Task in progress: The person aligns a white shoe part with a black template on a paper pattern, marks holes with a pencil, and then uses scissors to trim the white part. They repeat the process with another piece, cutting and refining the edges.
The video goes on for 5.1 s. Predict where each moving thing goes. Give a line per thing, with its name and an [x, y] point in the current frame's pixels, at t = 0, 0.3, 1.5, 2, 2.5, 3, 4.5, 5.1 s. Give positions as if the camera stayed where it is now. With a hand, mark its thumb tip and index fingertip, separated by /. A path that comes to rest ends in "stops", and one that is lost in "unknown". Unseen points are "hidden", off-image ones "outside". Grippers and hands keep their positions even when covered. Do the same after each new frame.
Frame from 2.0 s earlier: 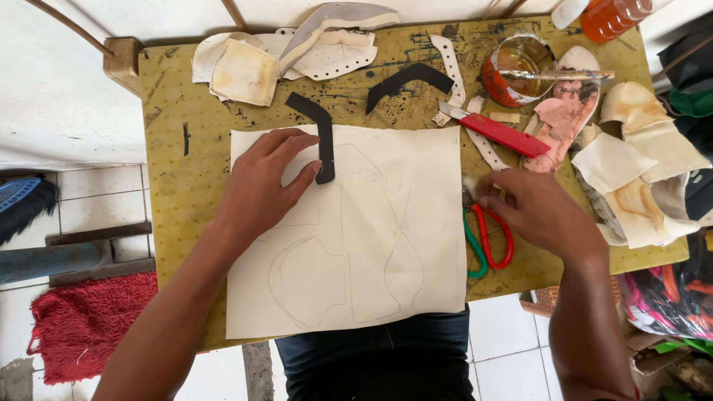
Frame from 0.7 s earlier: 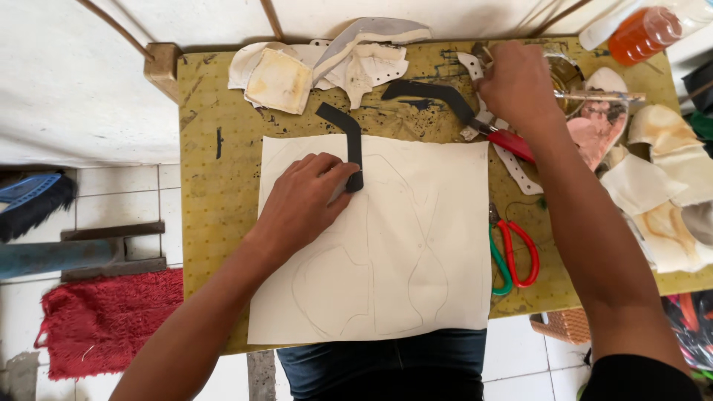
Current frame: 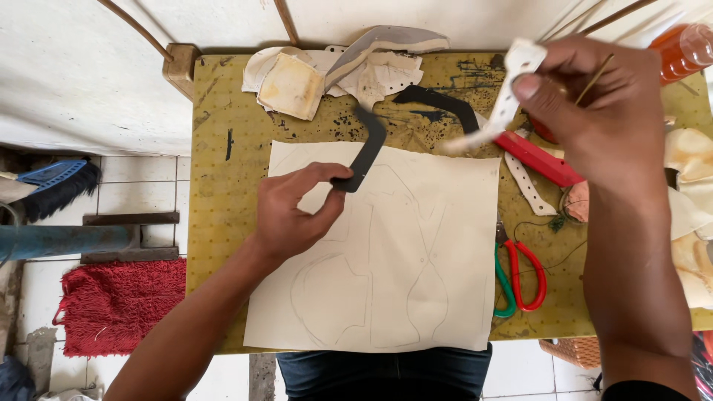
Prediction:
black angled template strip: [372, 147] [385, 146] [371, 190] [376, 186] [382, 195] [371, 200] stops
black angled template strip: [450, 102] [450, 102] [450, 102] [450, 102] [450, 102] [426, 120] [375, 199] hidden
white shoe eyelet strip: [507, 102] [458, 156] [468, 141] [397, 188] [486, 128] [431, 141] [368, 211] [371, 223]
thin yellowish marking pencil: [594, 79] [512, 128] [535, 113] [518, 108] [506, 104] [470, 121] [422, 197] [414, 208]
left hand: [342, 185]/[347, 176] [353, 187]/[347, 175] [335, 171]/[312, 144] [342, 179]/[334, 163] [339, 177]/[342, 168] [350, 175]/[343, 141] [363, 205]/[377, 208] [371, 218]/[383, 222]
right hand: [513, 78]/[513, 78] [451, 142]/[439, 127] [477, 130]/[477, 135] [408, 191]/[411, 188] [477, 116]/[479, 118] [439, 134]/[445, 139] [377, 210]/[388, 206] [380, 217]/[377, 212]

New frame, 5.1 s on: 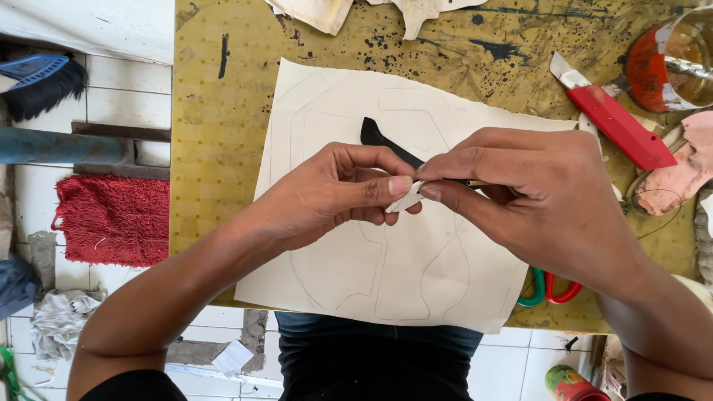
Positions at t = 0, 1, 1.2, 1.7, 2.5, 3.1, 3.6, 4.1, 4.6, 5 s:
black angled template strip: hidden [462, 169] [463, 159] [492, 149] [490, 81] [483, 63] [474, 69] [485, 105] [473, 105] [471, 120]
white shoe eyelet strip: [409, 196] [424, 176] [440, 170] [453, 160] [439, 101] [433, 90] [436, 90] [449, 117] [448, 117] [461, 124]
thin yellowish marking pencil: [472, 183] [506, 156] [525, 147] [513, 142] [542, 121] [564, 97] [570, 100] [566, 104] [568, 105] [586, 104]
left hand: [407, 186]/[418, 190] [402, 174]/[409, 167] [389, 163]/[393, 158] [388, 151]/[385, 149] [351, 116]/[346, 107] [336, 111]/[330, 101] [336, 114]/[333, 105] [365, 130]/[362, 122] [366, 135]/[361, 121] [379, 151]/[377, 138]
right hand: [421, 188]/[417, 180] [441, 179]/[432, 162] [463, 182]/[463, 170] [463, 177]/[455, 182] [481, 135]/[502, 82] [494, 92]/[488, 117] [503, 94]/[486, 113] [482, 111]/[483, 103] [488, 101]/[485, 100] [497, 104]/[493, 101]

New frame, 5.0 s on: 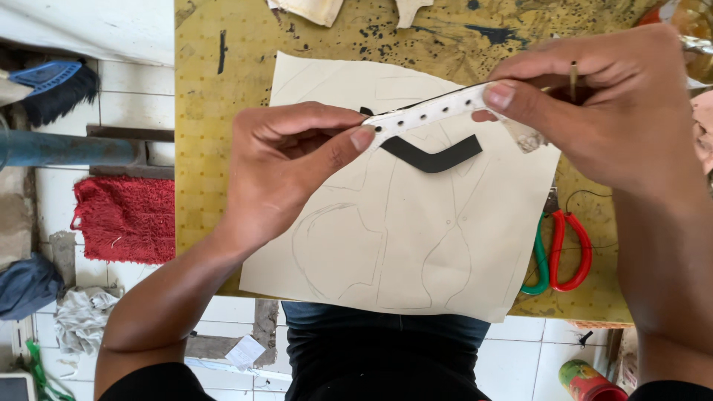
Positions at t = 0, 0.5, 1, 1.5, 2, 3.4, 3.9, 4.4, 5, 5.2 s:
black angled template strip: [443, 95] [457, 117] [457, 121] [416, 152] [418, 220] [417, 207] [413, 210] [425, 217] stops
white shoe eyelet strip: [448, 107] [461, 130] [459, 135] [408, 163] [407, 178] [407, 176] [405, 175] [405, 183] [397, 180] [399, 180]
thin yellowish marking pencil: [573, 81] [594, 90] [592, 91] [543, 131] [496, 169] [492, 158] [490, 153] [483, 159] stops
left hand: [367, 136]/[365, 124] [384, 175]/[381, 162] [380, 181]/[369, 149] [360, 151]/[309, 86] [384, 184]/[353, 115] [386, 181]/[366, 148] [386, 174]/[368, 145] [398, 182]/[393, 168] [384, 172]/[380, 174] [385, 173]/[382, 175]
right hand: [484, 85]/[480, 83] [499, 97]/[494, 92] [497, 101]/[493, 99] [446, 186]/[430, 172] [413, 174]/[412, 168] [410, 172]/[411, 162] [411, 175]/[410, 152] [402, 179]/[402, 171] [402, 188]/[405, 189] [402, 192]/[408, 191]

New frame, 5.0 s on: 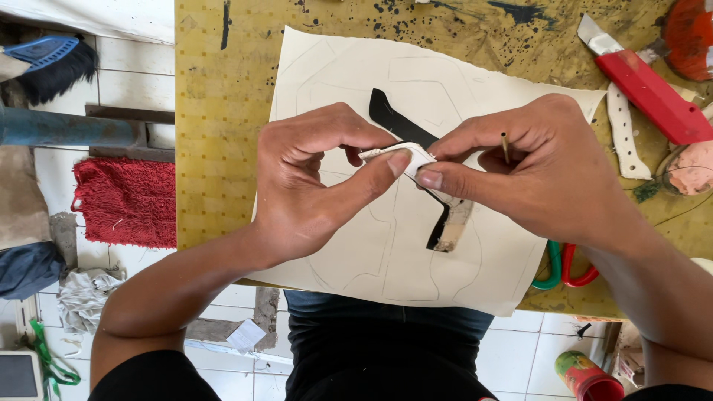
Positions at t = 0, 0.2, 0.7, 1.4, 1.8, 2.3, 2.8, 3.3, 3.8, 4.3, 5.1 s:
black angled template strip: [442, 208] [448, 211] [423, 159] [428, 127] [483, 134] [522, 247] [420, 233] [417, 221] [422, 206] [413, 208] [403, 213]
white shoe eyelet strip: [418, 165] [420, 164] [401, 134] [413, 139] [468, 148] [519, 257] [427, 238] [416, 232] [378, 244] [376, 249] [400, 225]
thin yellowish marking pencil: [506, 147] [509, 146] [517, 137] [535, 130] [599, 116] [504, 169] [452, 198] [456, 186] [422, 279] [421, 279] hidden
left hand: [404, 156]/[401, 158] [406, 156]/[403, 158] [348, 113]/[330, 125] [333, 120]/[315, 129] [384, 148]/[361, 152] [455, 270]/[481, 216] [375, 275]/[380, 278] [371, 260]/[371, 272] [364, 257]/[366, 268] [363, 262]/[368, 265] [354, 265]/[360, 271]
right hand: [422, 174]/[424, 175] [421, 178]/[428, 177] [439, 163]/[435, 166] [440, 160]/[444, 156] [499, 162]/[495, 157] [538, 267]/[534, 270] [443, 233]/[462, 231] [441, 226]/[468, 191] [393, 239]/[383, 241] [407, 250]/[385, 241] [497, 316]/[463, 289]

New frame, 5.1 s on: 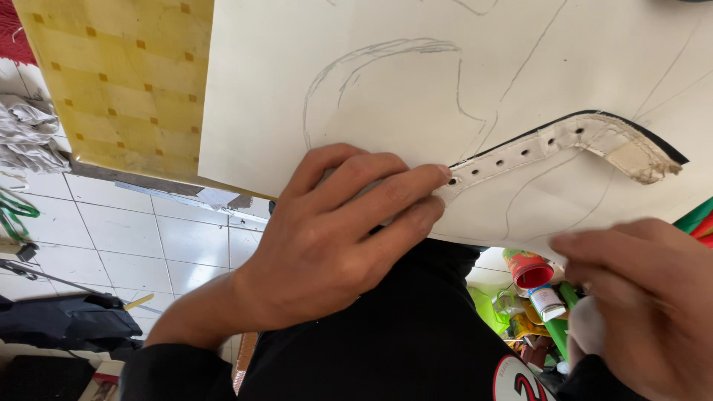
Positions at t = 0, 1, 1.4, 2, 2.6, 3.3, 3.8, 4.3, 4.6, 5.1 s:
black angled template strip: [563, 117] [570, 109] [573, 107] [580, 105] [575, 107] [653, 105] [697, 104] [646, 96] [616, 91] [605, 92]
white shoe eyelet strip: [546, 141] [551, 135] [553, 134] [560, 133] [557, 133] [566, 129] [597, 115] [591, 119] [601, 118] [591, 119]
thin yellowish marking pencil: hidden [521, 228] [525, 228] [520, 259] [539, 255] [520, 251] [505, 248] [637, 211] [653, 222] [658, 207]
left hand: [426, 198]/[430, 206] [430, 191]/[431, 209] [431, 195]/[435, 208] [434, 186]/[451, 201] [424, 176]/[445, 179] [452, 183]/[462, 176] [473, 179]/[470, 178] [519, 199]/[470, 207] [525, 195]/[481, 201] [527, 177]/[560, 138]
right hand: [599, 286]/[556, 240] [469, 202]/[527, 207] [467, 201]/[517, 211] [469, 198]/[468, 181] [463, 200]/[468, 181] [483, 196]/[496, 165] [510, 190]/[490, 155] [651, 103]/[604, 107] [644, 109]/[622, 116] [614, 98]/[624, 109]

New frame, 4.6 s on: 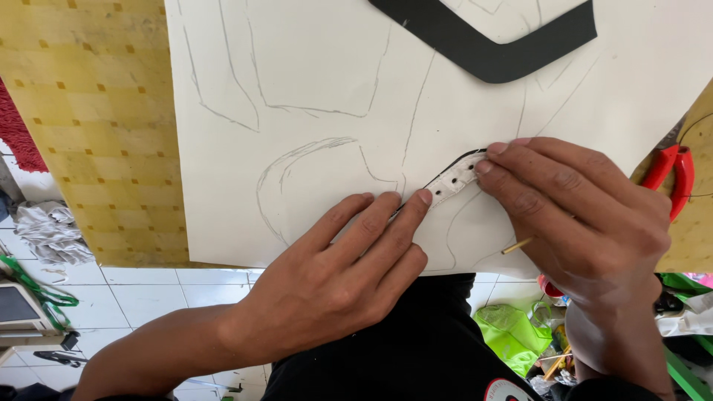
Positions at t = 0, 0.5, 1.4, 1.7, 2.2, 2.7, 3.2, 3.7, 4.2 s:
black angled template strip: [459, 158] [457, 158] [470, 152] [480, 152] [484, 150] [478, 150] [470, 152] [533, 153] [536, 154]
white shoe eyelet strip: [456, 178] [454, 178] [468, 167] [478, 166] stops
thin yellowish marking pencil: [516, 246] [521, 233] [547, 224] [547, 226] [546, 222] [541, 220] [527, 226] [536, 213] [532, 213]
left hand: [407, 246]/[391, 251] [413, 230]/[435, 194] [423, 226]/[426, 210] [450, 207]/[444, 213] [469, 197]/[474, 175] [463, 195]/[482, 172] [465, 196]/[470, 168] [450, 186]/[468, 167] [464, 192]/[471, 167]
right hand: [486, 165]/[478, 170] [471, 157]/[479, 164] [485, 147]/[497, 162] [493, 144]/[503, 162] [493, 150]/[505, 161] [488, 148]/[503, 158] [500, 140]/[489, 149] stops

